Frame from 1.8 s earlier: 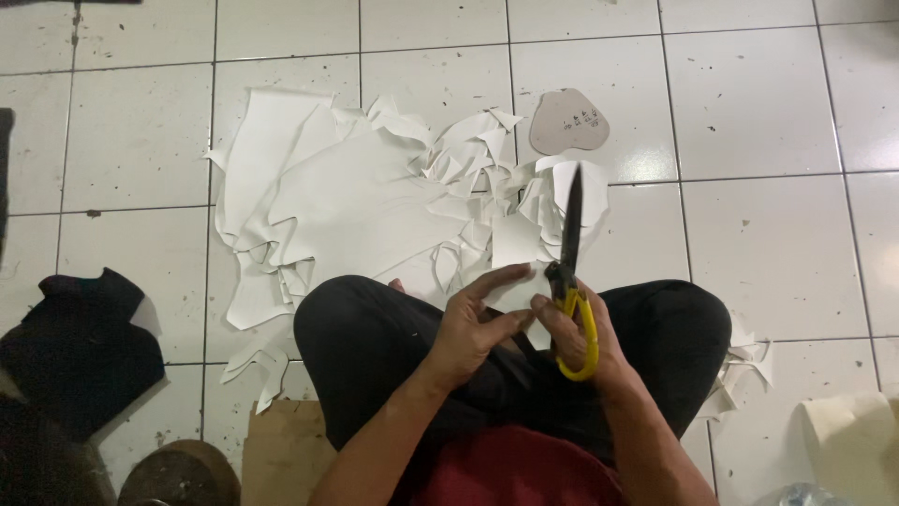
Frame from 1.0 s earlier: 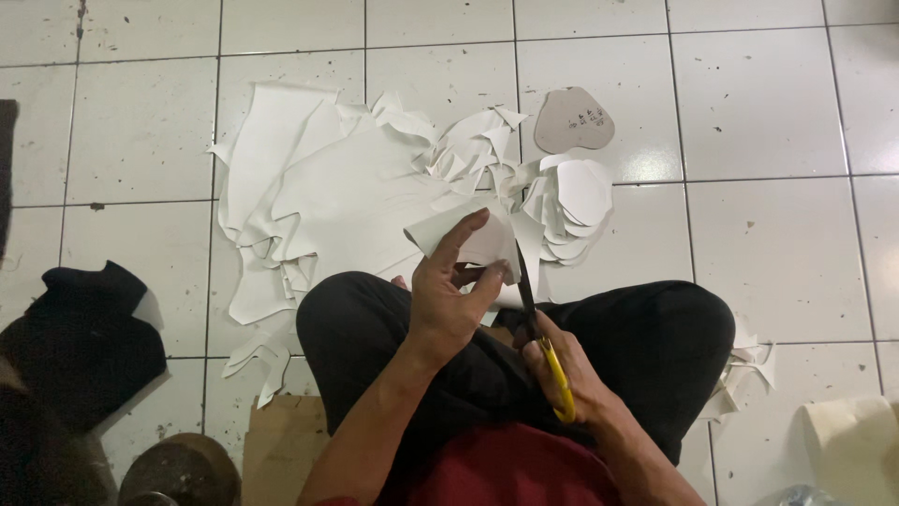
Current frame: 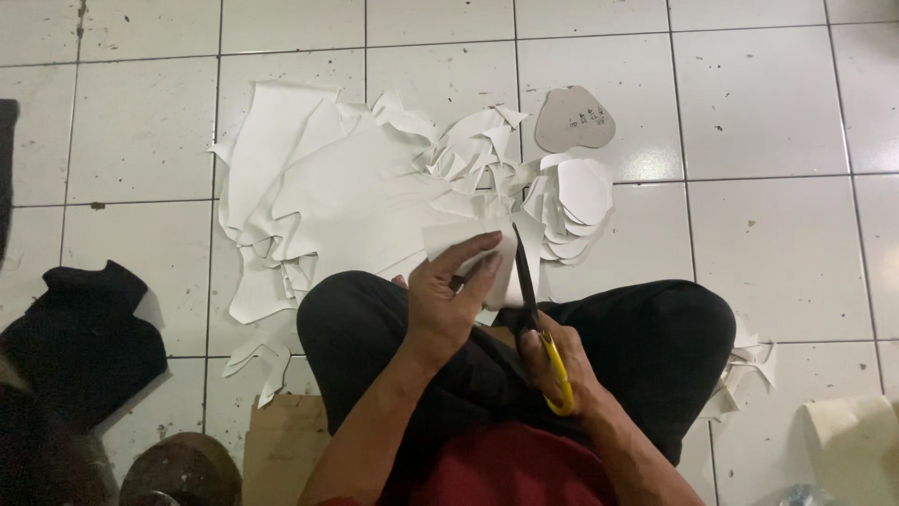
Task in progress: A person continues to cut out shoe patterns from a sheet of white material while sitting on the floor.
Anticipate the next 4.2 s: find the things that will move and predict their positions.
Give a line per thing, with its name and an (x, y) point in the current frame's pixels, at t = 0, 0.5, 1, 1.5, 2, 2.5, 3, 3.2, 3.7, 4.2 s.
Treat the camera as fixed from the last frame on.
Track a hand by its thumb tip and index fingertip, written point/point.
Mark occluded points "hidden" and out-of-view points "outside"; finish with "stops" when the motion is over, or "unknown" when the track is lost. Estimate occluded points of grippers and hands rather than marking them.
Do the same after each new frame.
yellow-handled scissors: (535, 320) (532, 327) (536, 327) (533, 339) (534, 340) (535, 335) (536, 332) (536, 333) (541, 329) (545, 329)
left hand: (498, 270)/(501, 246) (499, 279)/(493, 229) (472, 260)/(474, 236) (479, 275)/(483, 227) (481, 266)/(478, 245) (497, 282)/(486, 234) (499, 282)/(490, 234) (499, 283)/(491, 235) (501, 283)/(498, 245) (509, 287)/(496, 250)
right hand: (522, 335)/(517, 351) (522, 351)/(515, 360) (525, 349)/(516, 356) (531, 373)/(522, 381) (532, 367)/(521, 377) (530, 368)/(520, 371) (529, 357)/(515, 361) (527, 353)/(519, 363) (536, 353)/(526, 365) (536, 346)/(525, 362)

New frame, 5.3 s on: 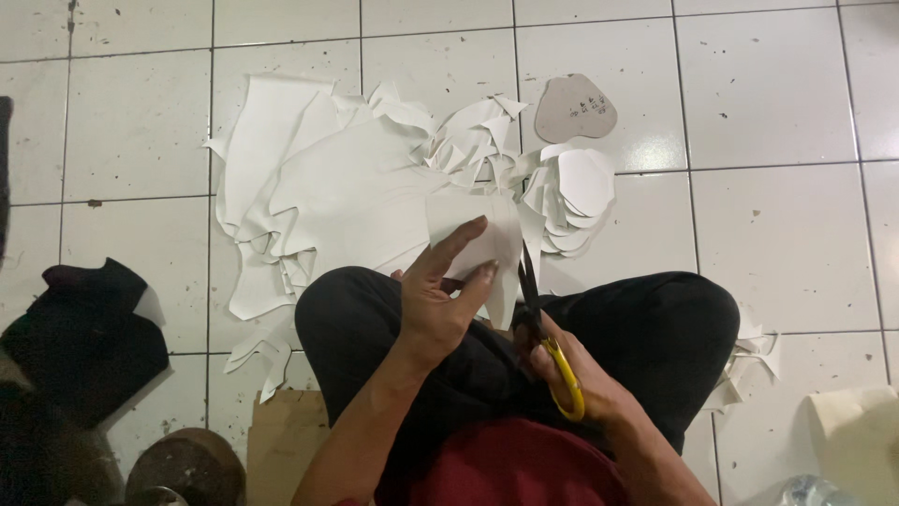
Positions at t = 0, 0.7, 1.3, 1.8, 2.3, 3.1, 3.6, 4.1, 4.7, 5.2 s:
yellow-handled scissors: (538, 326) (542, 323) (544, 330) (557, 336) (570, 367) (546, 330) (551, 332) (551, 330) (555, 332) (572, 339)
long curved white pattern piece: (475, 249) (481, 252) (479, 243) (492, 257) (504, 265) (499, 273) (502, 280) (507, 278) (507, 289) (530, 305)
left hand: (494, 276)/(484, 232) (505, 279)/(492, 232) (487, 269)/(483, 217) (498, 280)/(499, 219) (501, 282)/(497, 219) (488, 275)/(483, 233) (496, 282)/(491, 233) (497, 281)/(493, 224) (490, 269)/(494, 237) (517, 289)/(513, 232)
right hand: (533, 359)/(525, 363) (529, 342)/(524, 349) (527, 345)/(527, 355) (530, 364)/(520, 318) (538, 354)/(540, 362) (524, 370)/(506, 333) (528, 375)/(513, 331) (519, 375)/(515, 332) (528, 362)/(516, 349) (544, 356)/(516, 317)

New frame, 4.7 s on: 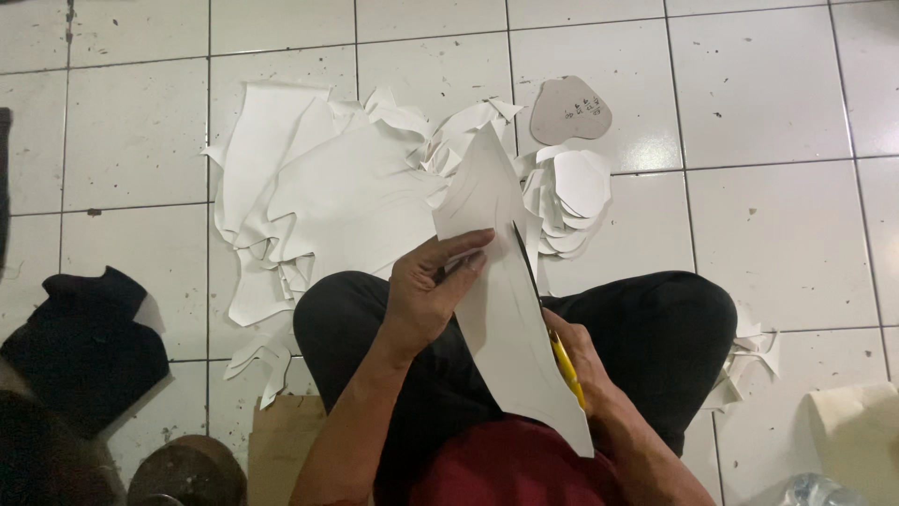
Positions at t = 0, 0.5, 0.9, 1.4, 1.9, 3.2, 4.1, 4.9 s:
yellow-handled scissors: (552, 335) (569, 341) (533, 258) (546, 253) (546, 323) (542, 322) (533, 282) (542, 317)
long curved white pattern piece: (503, 292) (526, 308) (526, 325) (547, 337) (521, 337) (517, 342) (534, 355) (520, 355)
left hand: (486, 273)/(489, 241) (513, 292)/(508, 235) (496, 281)/(495, 241) (516, 294)/(520, 245) (504, 281)/(510, 255) (499, 285)/(509, 263) (503, 287)/(504, 256) (502, 299)/(518, 271)
right hand: (525, 364)/(513, 352) (541, 358)/(514, 319) (537, 352)/(511, 310) (536, 365)/(508, 316) (539, 386)/(509, 327) (539, 361)/(518, 350) (536, 364)/(529, 311) (540, 338)/(530, 347)

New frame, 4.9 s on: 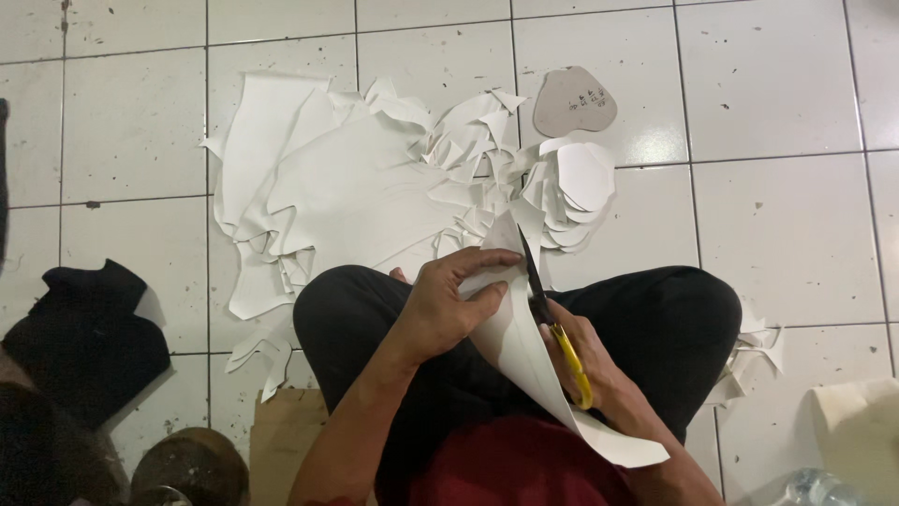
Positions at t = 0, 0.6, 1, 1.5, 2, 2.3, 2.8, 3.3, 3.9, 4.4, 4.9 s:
yellow-handled scissors: (545, 312) (547, 306) (581, 283) (586, 288) (540, 321) (538, 319) (527, 313) (535, 317) (536, 318) (550, 310) (551, 311)
long curved white pattern piece: (523, 351) (528, 354) (516, 335) (431, 207) (473, 212) (441, 205) (468, 213) (480, 230) (479, 230) (510, 239) (511, 246)
left hand: (504, 294)/(521, 266) (514, 300)/(534, 276) (485, 282)/(472, 221) (445, 246)/(399, 212) (496, 250)/(481, 219) (501, 251)/(473, 216) (503, 251)/(470, 220) (500, 266)/(484, 212) (481, 257)/(477, 225) (515, 275)/(507, 236) (524, 278)/(515, 238)
right hand: (543, 334)/(532, 343) (535, 325)/(533, 326) (575, 290)/(560, 319) (574, 296)/(561, 317) (534, 352)/(519, 352) (526, 349)/(511, 344) (515, 330)/(514, 352) (532, 349)/(519, 353) (529, 339)/(523, 363) (536, 322)/(523, 346) (537, 322)/(528, 350)

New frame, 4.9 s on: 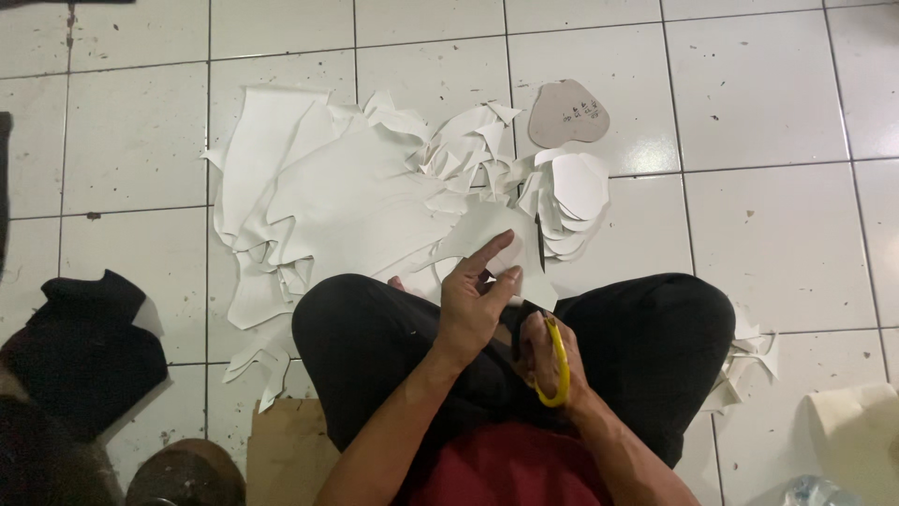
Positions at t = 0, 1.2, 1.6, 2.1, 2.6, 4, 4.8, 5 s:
yellow-handled scissors: (545, 315) (577, 305) (609, 325) (616, 334) (559, 305) (513, 332) (526, 323) (535, 326)
long curved white pattern piece: (503, 250) (520, 235) (342, 206) (220, 152) (180, 261) stops
curled white material strip: (504, 263) (504, 263) (504, 263) (504, 263) (504, 263) (435, 241) (455, 247) (473, 253)
left hand: (517, 283)/(508, 243) (487, 251)/(484, 204) (337, 202)/(323, 165) (207, 181)/(189, 152) (487, 306)/(476, 277) (474, 270)/(466, 230) (488, 281)/(482, 242) (505, 280)/(494, 241)
right hand: (531, 326)/(522, 354) (579, 310)/(557, 338) (616, 325)/(593, 352) (622, 336)/(599, 362) (558, 310)/(541, 335) (513, 365)/(500, 364) (517, 350)/(505, 368) (517, 337)/(507, 364)

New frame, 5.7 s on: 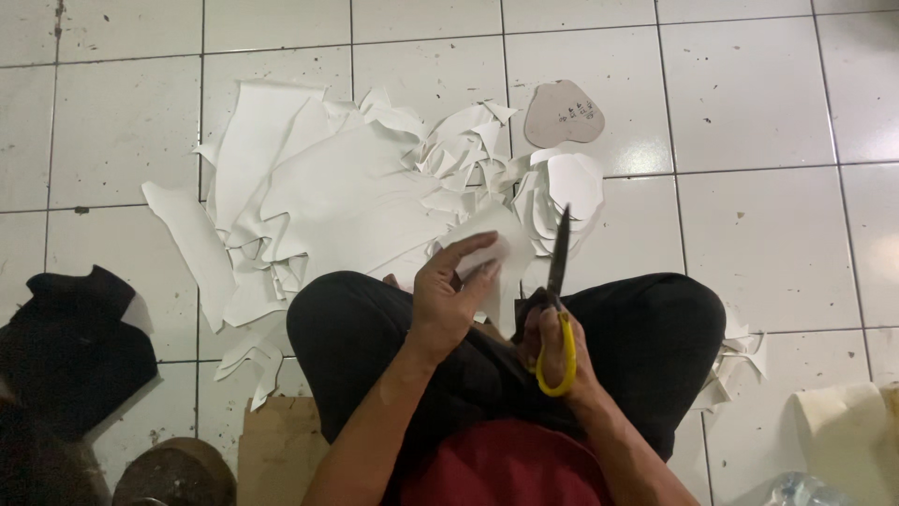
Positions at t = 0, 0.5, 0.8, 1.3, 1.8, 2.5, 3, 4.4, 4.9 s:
yellow-handled scissors: (553, 302) (536, 329) (542, 317) (539, 325) (536, 324) (543, 318) (539, 327) (536, 318) (552, 295)
curled white material strip: (499, 256) (464, 239) (468, 228) (485, 262) (483, 265) (504, 279) (506, 285) (480, 297) (473, 248)
left hand: (501, 274)/(496, 241) (475, 249)/(463, 205) (478, 253)/(477, 229) (486, 277)/(491, 225) (483, 269)/(489, 226) (499, 273)/(502, 241) (497, 264)/(496, 251) (481, 288)/(498, 261) (492, 278)/(456, 247)
right hand: (545, 315)/(526, 353) (503, 353)/(512, 353) (534, 343)/(521, 347) (535, 352)/(521, 360) (531, 350)/(531, 363) (526, 337)/(520, 352) (514, 337)/(512, 354) (535, 342)/(539, 363) (544, 309)/(523, 326)

